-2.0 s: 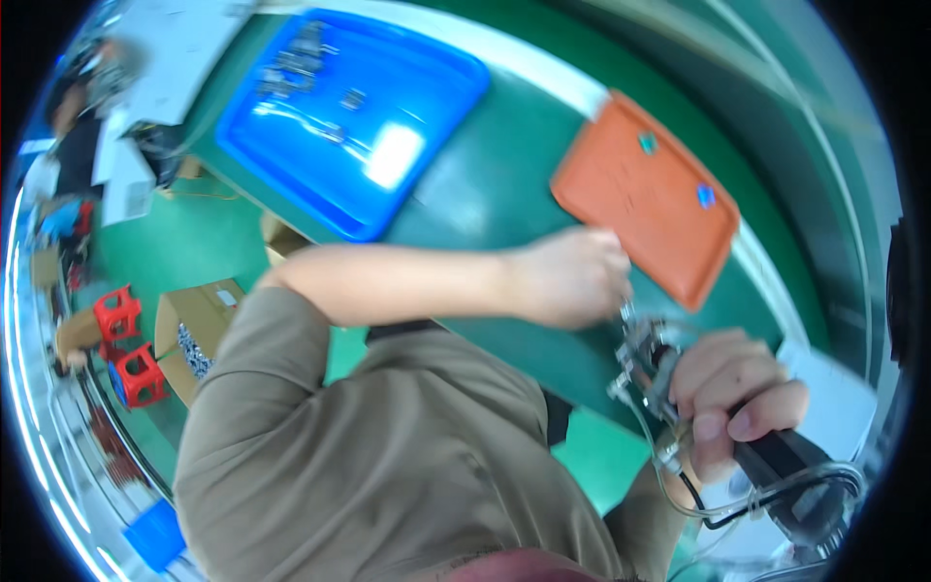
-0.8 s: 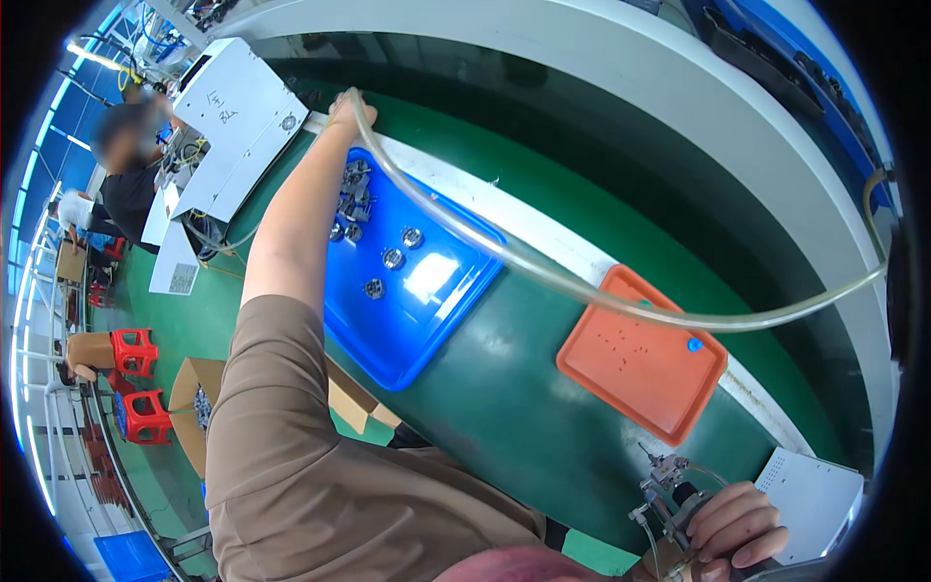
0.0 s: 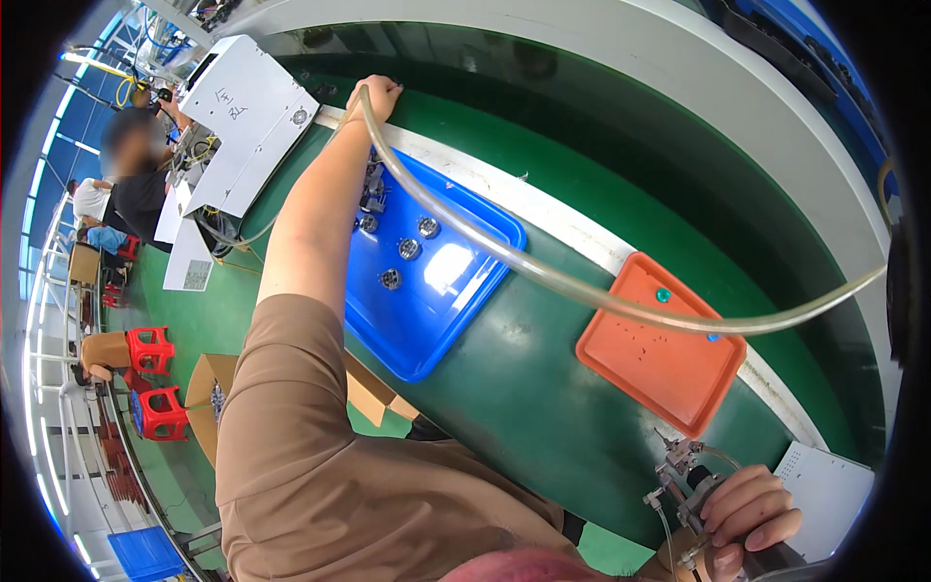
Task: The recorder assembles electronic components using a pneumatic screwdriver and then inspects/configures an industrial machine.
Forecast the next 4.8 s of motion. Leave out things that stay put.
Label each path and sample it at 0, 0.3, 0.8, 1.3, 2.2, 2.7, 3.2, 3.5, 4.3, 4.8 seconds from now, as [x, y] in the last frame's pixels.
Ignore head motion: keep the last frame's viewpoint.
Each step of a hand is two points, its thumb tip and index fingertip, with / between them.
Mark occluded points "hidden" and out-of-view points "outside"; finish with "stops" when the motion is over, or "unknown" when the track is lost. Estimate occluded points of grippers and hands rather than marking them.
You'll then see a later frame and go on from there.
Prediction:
pneumatic screwdriver with air hoses: [713, 495] [715, 514] [715, 517] [703, 499] [706, 531] [717, 534] [714, 510] [718, 500] [692, 492] [687, 486]
small round metal component: [399, 89] [532, 183] [634, 436] stops
left hand: [400, 87]/[393, 88] [516, 194]/[519, 186] [612, 444]/[611, 435] [611, 440]/[623, 435] [617, 456]/[627, 451] [621, 444]/[633, 438] [611, 449]/[622, 442] [613, 440]/[623, 434] stops
right hand: [719, 561]/[750, 542] [732, 572]/[764, 549] [732, 574]/[770, 551] [727, 555]/[757, 541] outside outside [719, 581]/[747, 564] [731, 573]/[761, 554] [711, 569]/[740, 547] [720, 541]/[740, 533]

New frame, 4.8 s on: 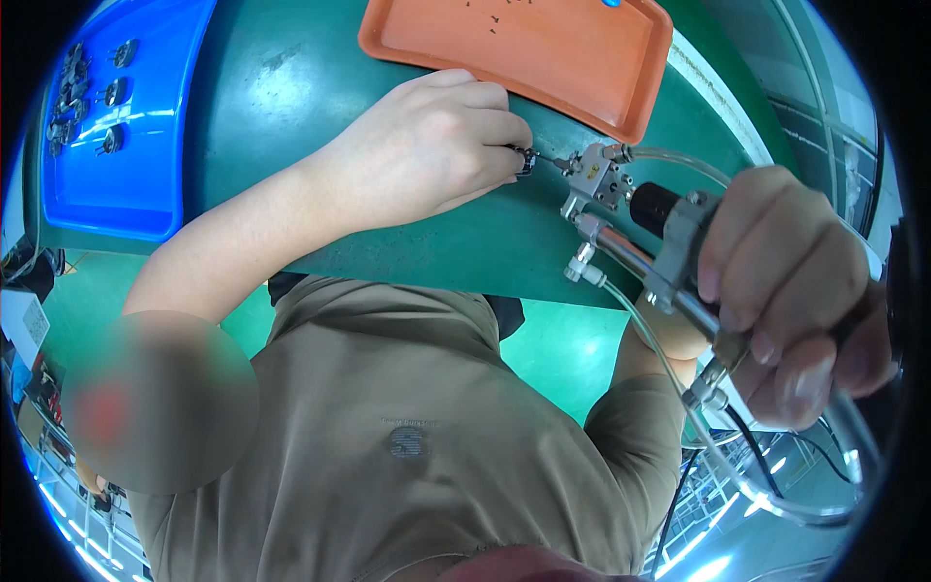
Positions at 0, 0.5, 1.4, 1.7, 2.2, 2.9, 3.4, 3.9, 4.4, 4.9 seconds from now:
pneumatic screwdriver with air hoses: [692, 239] [761, 293] [670, 269] [663, 264] [754, 381] [757, 313] [781, 326] [746, 276] [735, 258] [700, 243]
small round metal component: [524, 162] [522, 158] [523, 160] [516, 154] [497, 122] [136, 74] stops
small round metal component: hidden hidden hidden hidden hidden hidden hidden [469, 153] [530, 165] [525, 161]
left hand: [496, 175]/[506, 161] [495, 176]/[506, 162] [489, 175]/[505, 159] [487, 171]/[501, 156] [461, 149]/[469, 129] unknown

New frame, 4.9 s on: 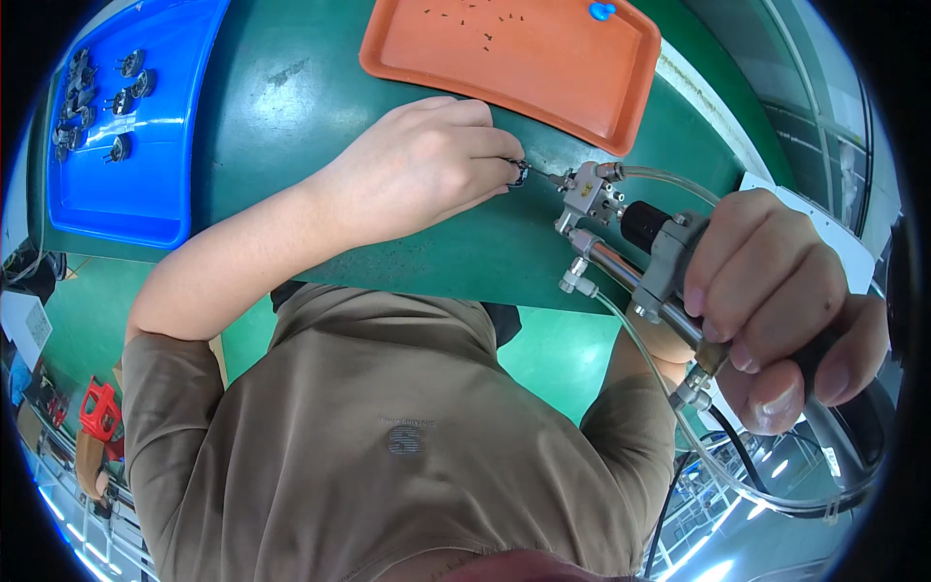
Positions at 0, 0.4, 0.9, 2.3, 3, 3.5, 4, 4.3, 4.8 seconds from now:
pneumatic screwdriver with air hoses: [681, 253] [702, 261] [701, 259] [714, 310] [740, 290] [751, 285] [676, 278] [666, 280] [638, 305]
left hand: [491, 184]/[503, 168] [499, 186]/[514, 168] [502, 184]/[518, 166] [517, 200]/[528, 178] [490, 191]/[505, 174] [489, 187]/[500, 174] [481, 190]/[501, 175] [479, 190]/[502, 174] [495, 197]/[491, 188]
right hand: [762, 414]/[824, 407] [775, 432]/[829, 423] [780, 434]/[830, 420] [775, 511]/[822, 478] [835, 468]/[860, 435] [839, 449]/[871, 419] [777, 465]/[829, 439] [759, 475]/[823, 452] [705, 387]/[804, 350]

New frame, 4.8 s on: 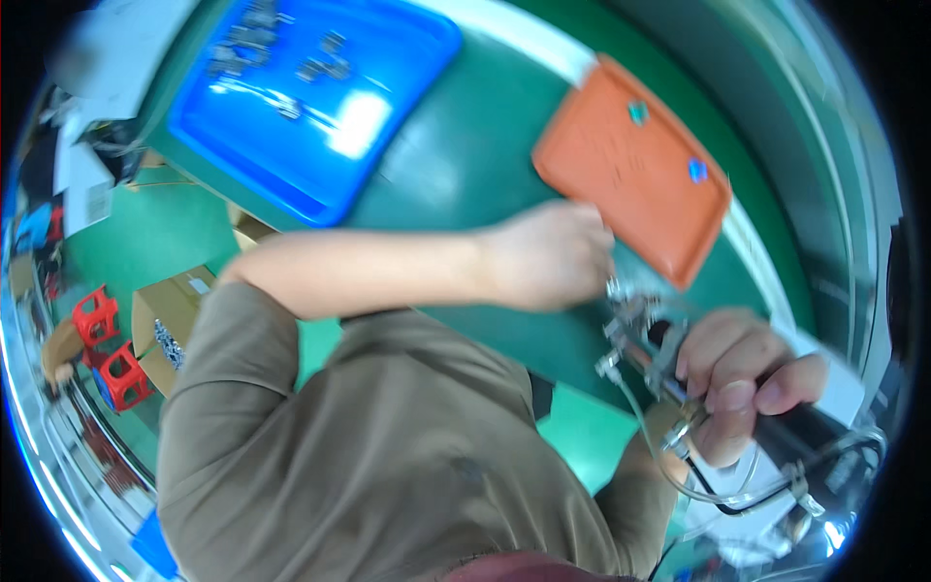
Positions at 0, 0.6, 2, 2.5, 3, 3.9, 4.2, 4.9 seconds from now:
pneumatic screwdriver with air hoses: [687, 358] [741, 405] [726, 359] [717, 346] [712, 342] [732, 365] [720, 362] [696, 341]
small round metal component: [612, 285] [327, 43] stops
left hand: [580, 289]/[579, 282] [323, 53]/[319, 38] [581, 284]/[596, 277] [583, 282]/[596, 276] [579, 281]/[595, 274] [582, 284]/[597, 275] [583, 283]/[599, 274] [580, 278]/[597, 268]
right hand: [718, 398]/[772, 391] [766, 503]/[807, 469] [765, 453]/[805, 444] [746, 444]/[791, 435] [748, 428]/[791, 417] [788, 451]/[816, 432] [770, 457]/[803, 435] [730, 438]/[766, 412]

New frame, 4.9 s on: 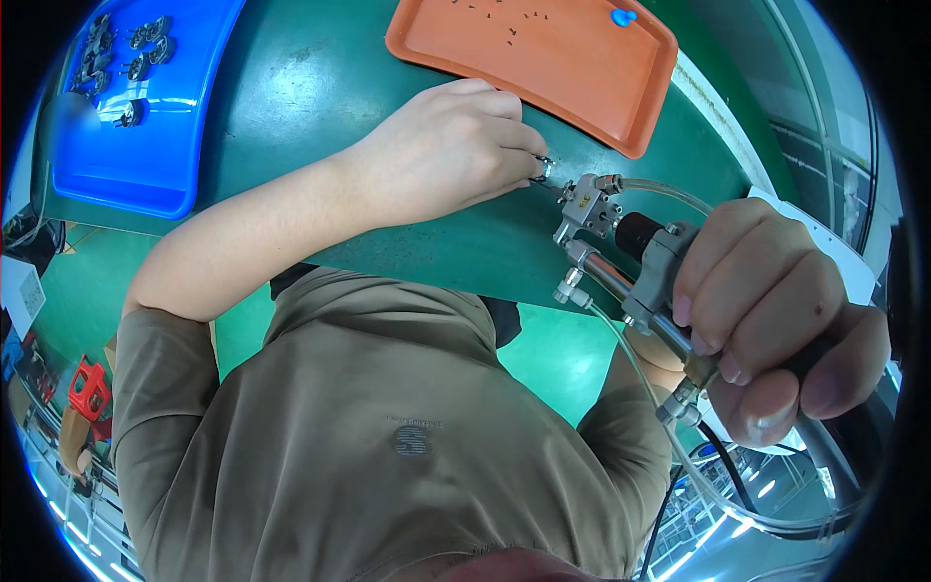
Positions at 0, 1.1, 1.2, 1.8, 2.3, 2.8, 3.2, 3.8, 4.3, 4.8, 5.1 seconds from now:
pneumatic screwdriver with air hoses: [675, 263] [761, 347] [762, 358] [769, 301] [720, 274] [695, 270] [689, 258] [749, 296] [703, 293] [684, 287] [683, 287]
small round metal component: [541, 170] [156, 69] stops
right hand: [740, 426]/[797, 387] [772, 464]/[826, 424] [765, 471]/[825, 434] [817, 448]/[862, 424] [776, 435]/[833, 418] [765, 432]/[817, 418] [769, 409]/[812, 401] [824, 440]/[859, 424] [780, 461]/[830, 426] [751, 472]/[808, 437] [743, 469]/[802, 438]

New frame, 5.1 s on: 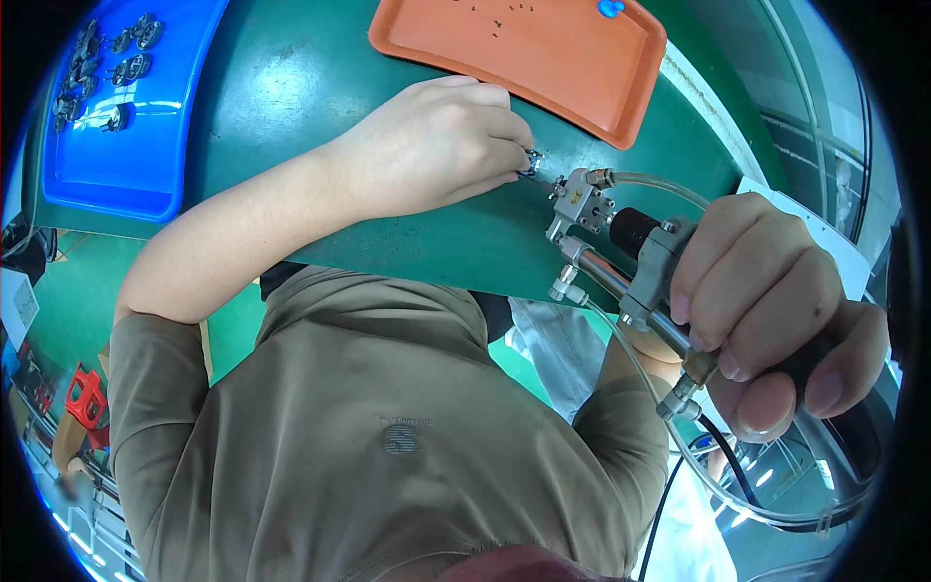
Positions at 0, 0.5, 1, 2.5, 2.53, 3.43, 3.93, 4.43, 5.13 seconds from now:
pneumatic screwdriver with air hoses: [672, 259] [675, 260] [662, 261] [755, 333] [757, 329] [726, 258] [715, 239] [733, 251] [742, 278]
small round metal component: [531, 163] [532, 162] [526, 166] hidden hidden [127, 84] stops
small round metal component: hidden hidden hidden hidden hidden [518, 153] [533, 159] [542, 164] [526, 156]
left hand: [499, 177]/[513, 161] [499, 175]/[514, 160] [493, 178]/[507, 164] outside outside [490, 166]/[495, 158] [503, 171]/[515, 158] [515, 173]/[525, 160] [493, 169]/[508, 157]
right hand: [745, 456]/[810, 421] [754, 454]/[815, 423] [742, 461]/[807, 430] [764, 426]/[832, 397] [768, 424]/[836, 395] [796, 423]/[845, 383] [790, 418]/[841, 376] [796, 418]/[845, 369] [816, 437]/[858, 417]

